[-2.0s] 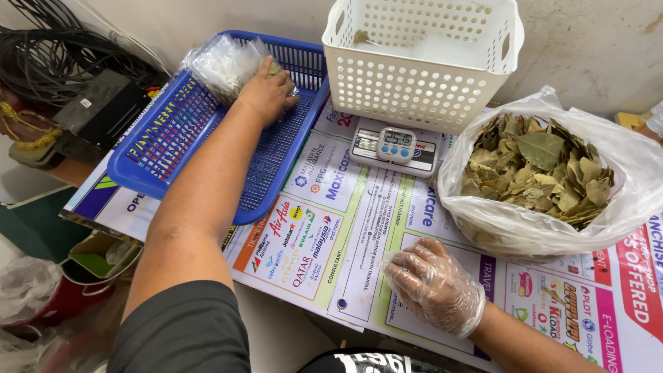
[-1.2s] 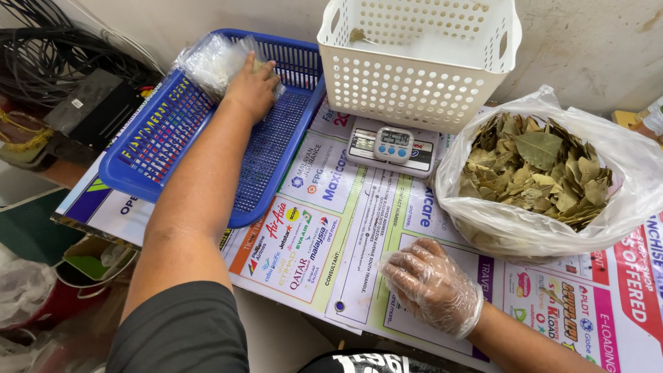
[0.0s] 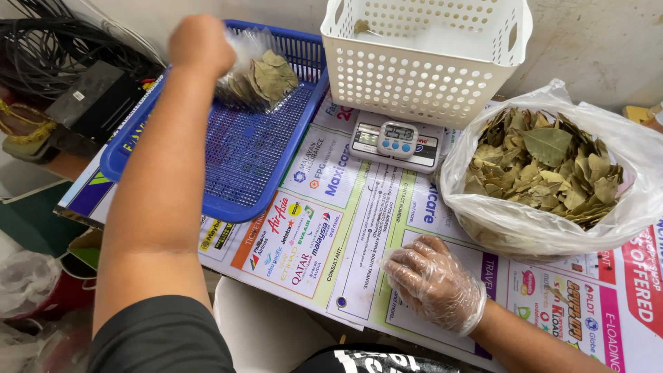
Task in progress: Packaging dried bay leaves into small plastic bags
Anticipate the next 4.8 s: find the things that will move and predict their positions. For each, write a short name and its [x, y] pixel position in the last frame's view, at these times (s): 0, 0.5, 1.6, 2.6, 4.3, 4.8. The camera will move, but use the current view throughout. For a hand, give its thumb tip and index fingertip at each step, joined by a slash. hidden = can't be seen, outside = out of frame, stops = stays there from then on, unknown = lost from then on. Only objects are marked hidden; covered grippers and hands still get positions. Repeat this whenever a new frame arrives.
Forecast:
stack of bagged bay leaves: [252, 73] [244, 69] [244, 65] [227, 61] [236, 66] [236, 66]
left hand: [219, 56]/[220, 48] [203, 75]/[199, 76] [241, 108]/[237, 106] [266, 100]/[276, 85] outside [445, 51]/[433, 35]

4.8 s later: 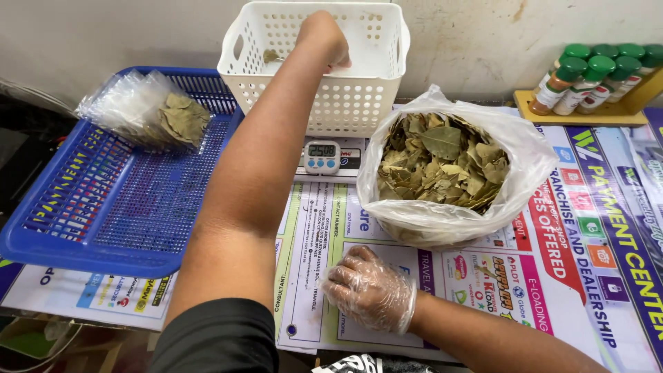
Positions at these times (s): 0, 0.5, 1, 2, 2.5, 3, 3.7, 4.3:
small clear plastic bag: hidden hidden [310, 137] [325, 156] [331, 168] [331, 175] [307, 163] [320, 173]
left hand: [347, 68]/[332, 54] [314, 6]/[301, 30] [287, 161]/[294, 161] [297, 167]/[293, 171] [301, 175]/[299, 178] [303, 175]/[286, 154] [284, 169]/[286, 172] [337, 197]/[318, 149]
right hand: [331, 291]/[325, 284] [332, 289]/[324, 281] [326, 289]/[329, 283] [334, 297]/[318, 296] [345, 185]/[348, 169] [361, 205]/[355, 177] [342, 157]/[326, 159] [340, 183]/[324, 178]

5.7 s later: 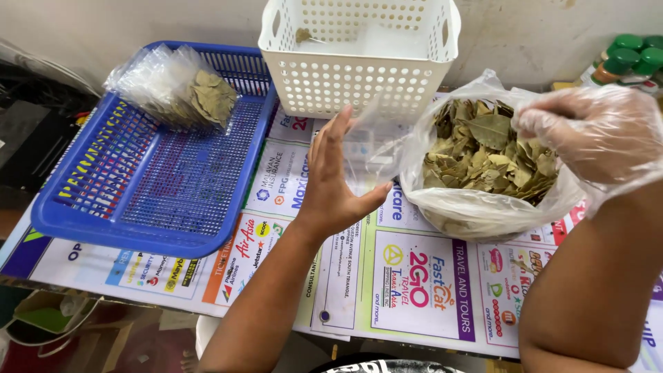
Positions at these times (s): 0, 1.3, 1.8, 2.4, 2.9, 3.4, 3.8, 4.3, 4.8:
small clear plastic bag: [371, 147] [385, 150] [387, 157] [404, 162] [398, 162] [383, 154] [382, 154] [392, 160] [396, 161]
small bunch of dried bay leaves: hidden [516, 110] [528, 99] [422, 171] [395, 180] [381, 168] [383, 169] [388, 176] [393, 180]
bunch of dried bay leaves: hidden hidden hidden hidden hidden hidden [481, 111] [528, 104] [473, 125]
left hand: [388, 186]/[347, 110] [395, 191]/[369, 124] [402, 199]/[376, 128] [405, 202]/[381, 131] [397, 195]/[371, 125] [387, 183]/[356, 114] [391, 183]/[356, 117] [397, 191]/[365, 123] [399, 196]/[372, 126]
right hand: [526, 112]/[517, 112] [529, 111]/[529, 99] [563, 100]/[558, 82] [445, 147]/[441, 133] [489, 107]/[484, 96] [423, 122]/[430, 100] [468, 125]/[471, 112] [553, 108]/[559, 98] [500, 130]/[511, 113]

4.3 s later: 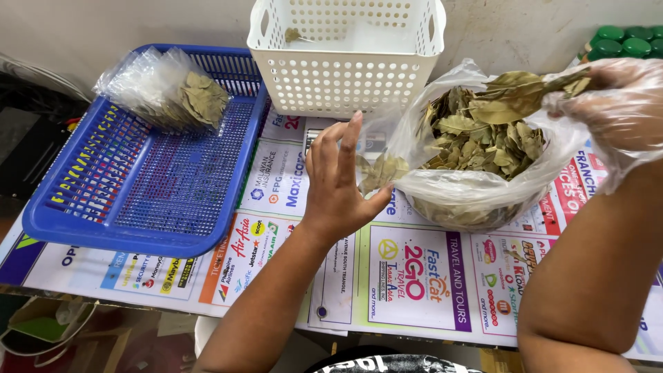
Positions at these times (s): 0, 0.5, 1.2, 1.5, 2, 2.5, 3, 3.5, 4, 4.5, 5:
small clear plastic bag: [385, 155] [390, 156] [395, 160] [396, 161] [400, 165] [399, 164] [395, 158] [319, 125] [329, 125] [376, 148] [376, 148]
bunch of dried bay leaves: [518, 96] [465, 118] [412, 152] [414, 151] [412, 154] [412, 161] [389, 163] [319, 127] [328, 128] [375, 150] [375, 152]
slender dried bay leaf: hidden hidden hidden hidden hidden hidden hidden [406, 172] [367, 166] hidden hidden
left hand: [391, 187]/[358, 119] [394, 191]/[365, 122] [398, 197]/[374, 125] [399, 199]/[377, 126] [398, 196]/[391, 134] [399, 196]/[388, 132] [399, 191]/[374, 124] [341, 146]/[281, 98] [347, 150]/[290, 97] [388, 179]/[354, 114] [390, 180]/[356, 117]
right hand: [543, 99]/[548, 89] [491, 122]/[501, 105] [436, 145]/[432, 128] [437, 140]/[438, 133] [434, 148]/[422, 127] [441, 144]/[438, 123] [514, 181]/[520, 145] [423, 143]/[416, 127] [459, 108]/[450, 82] [471, 107]/[479, 88] [459, 113]/[465, 110]

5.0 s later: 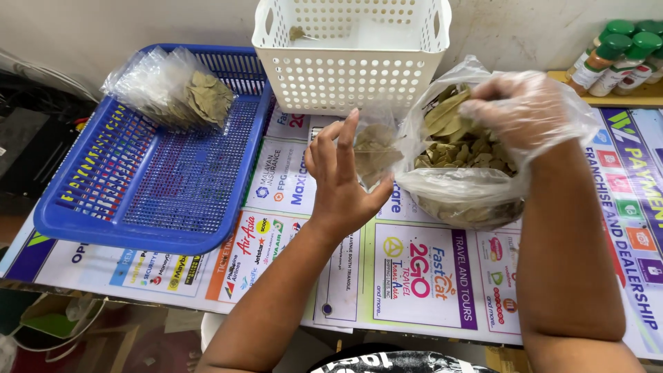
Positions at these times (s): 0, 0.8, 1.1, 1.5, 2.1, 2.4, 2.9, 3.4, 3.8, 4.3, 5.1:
small clear plastic bag: [377, 147] [394, 157] [393, 156] [406, 179] [399, 165] [400, 162] [399, 155] [403, 146] [400, 153] [400, 149] [391, 158]
bunch of dried bay leaves: [376, 151] [389, 160] [388, 159] hidden hidden hidden hidden hidden hidden hidden hidden
few pale dried bay leaves: [452, 112] [503, 90] [496, 95] [427, 161] [395, 165] [396, 160] [396, 152] [405, 134] hidden hidden hidden
left hand: [391, 179]/[356, 116] [402, 189]/[375, 125] [401, 189]/[374, 124] [406, 216]/[399, 139] [398, 204]/[388, 131] [409, 198]/[366, 130] [356, 150]/[367, 139] [351, 147]/[366, 129] [368, 159]/[382, 151] [367, 157]/[382, 155] [382, 156]/[392, 157]
right hand: [460, 111]/[467, 108] [529, 82]/[541, 76] [503, 104]/[517, 93] [464, 155]/[455, 132] [460, 136]/[443, 132] [429, 150]/[417, 135] [437, 138]/[434, 135] [443, 132]/[444, 124] [419, 133]/[433, 124] [432, 127]/[437, 124] [397, 158]/[386, 142]

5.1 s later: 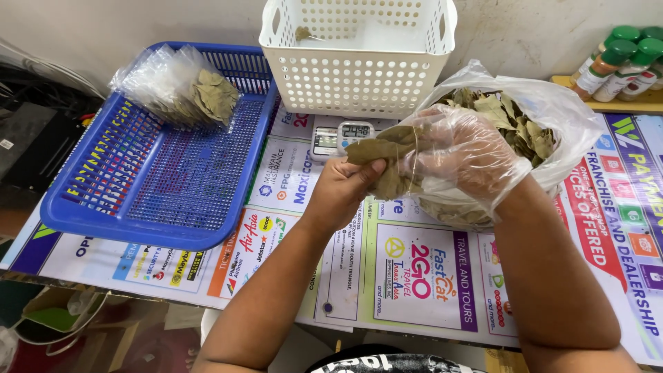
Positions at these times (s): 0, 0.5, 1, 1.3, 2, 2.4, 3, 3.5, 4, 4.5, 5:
small clear plastic bag: [397, 160] [366, 140] [372, 144] [375, 146] [383, 149] [393, 150] [392, 156] [390, 153] [396, 152] [388, 164] [381, 164]
large dried bay leaf: hidden hidden hidden hidden [463, 107] [479, 100] [413, 142] [427, 135] [407, 130] [374, 148] [368, 152]
left hand: [388, 158]/[397, 159] [354, 142]/[363, 127] [358, 143]/[368, 129] [361, 145]/[373, 133] [365, 148]/[377, 148] [371, 154]/[386, 144] [374, 157]/[389, 154] [368, 153]/[381, 146] [372, 156]/[387, 149] [378, 150]/[390, 148] [375, 156]/[388, 150]
right hand: [402, 160]/[391, 144] [518, 103]/[522, 93] [460, 112]/[451, 97] [455, 120]/[445, 119] [466, 107]/[469, 97] [493, 98]/[500, 87] [419, 149]/[418, 143] [453, 126]/[458, 127] [432, 120]/[439, 119] [392, 154]/[406, 156] [398, 167]/[394, 162]

